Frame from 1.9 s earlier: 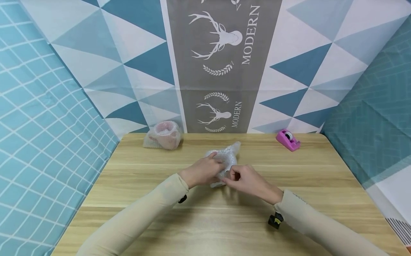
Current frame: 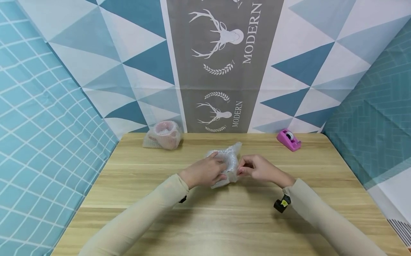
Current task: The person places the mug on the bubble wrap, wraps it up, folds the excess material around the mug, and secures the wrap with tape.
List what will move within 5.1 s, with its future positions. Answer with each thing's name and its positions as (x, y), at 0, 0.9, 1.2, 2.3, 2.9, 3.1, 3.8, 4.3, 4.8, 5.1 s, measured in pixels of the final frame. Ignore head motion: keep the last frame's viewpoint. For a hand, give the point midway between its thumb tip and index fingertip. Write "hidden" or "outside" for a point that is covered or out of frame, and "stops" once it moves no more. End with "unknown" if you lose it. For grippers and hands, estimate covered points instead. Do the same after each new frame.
white mug in bubble wrap: (225, 164) (225, 164) (226, 164) (226, 163) (225, 163) (224, 163) (224, 164) (222, 165) (216, 164) (215, 166)
left hand: (221, 177) (221, 176) (222, 176) (225, 175) (223, 178) (224, 177) (222, 178) (215, 172) (202, 164) (198, 160)
right hand: (236, 172) (234, 169) (233, 162) (232, 162) (230, 164) (230, 163) (231, 162) (233, 148) (233, 160) (232, 174)

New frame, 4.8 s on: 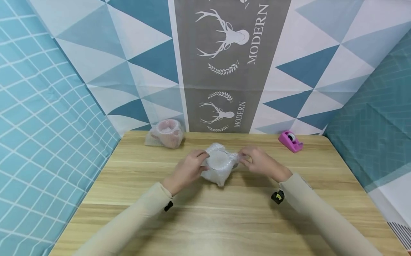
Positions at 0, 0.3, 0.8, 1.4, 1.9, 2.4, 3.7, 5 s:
left hand: (205, 163) (201, 159) (215, 177) (204, 172) (204, 171) (215, 172) (219, 172) (223, 173)
right hand: (235, 160) (235, 173) (219, 189) (226, 164) (223, 169) (222, 169) (225, 172) (275, 156)

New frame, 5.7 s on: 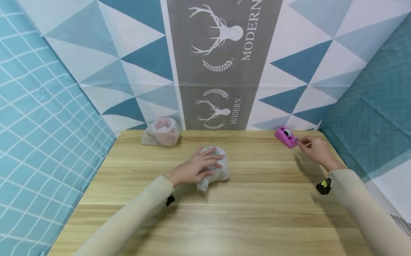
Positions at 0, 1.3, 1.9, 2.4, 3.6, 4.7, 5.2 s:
left hand: (214, 172) (208, 164) (208, 165) (208, 165) (211, 169) (210, 167) (206, 170)

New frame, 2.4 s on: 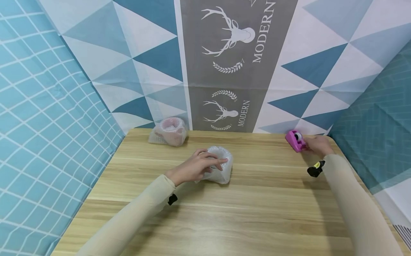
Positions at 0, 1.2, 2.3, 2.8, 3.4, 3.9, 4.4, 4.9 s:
strip of clear tape: hidden hidden hidden hidden (236, 170) (217, 172) stops
left hand: (215, 166) (218, 170) (217, 168) (213, 171) (210, 175) (212, 170) stops

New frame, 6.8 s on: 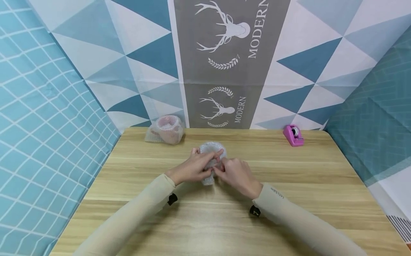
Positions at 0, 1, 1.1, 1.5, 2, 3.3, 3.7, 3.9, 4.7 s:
left hand: (215, 163) (201, 162) (204, 164) (210, 164) (202, 165) (205, 167) stops
right hand: (215, 172) (271, 165) (277, 163) (298, 152) (301, 135) (295, 141) stops

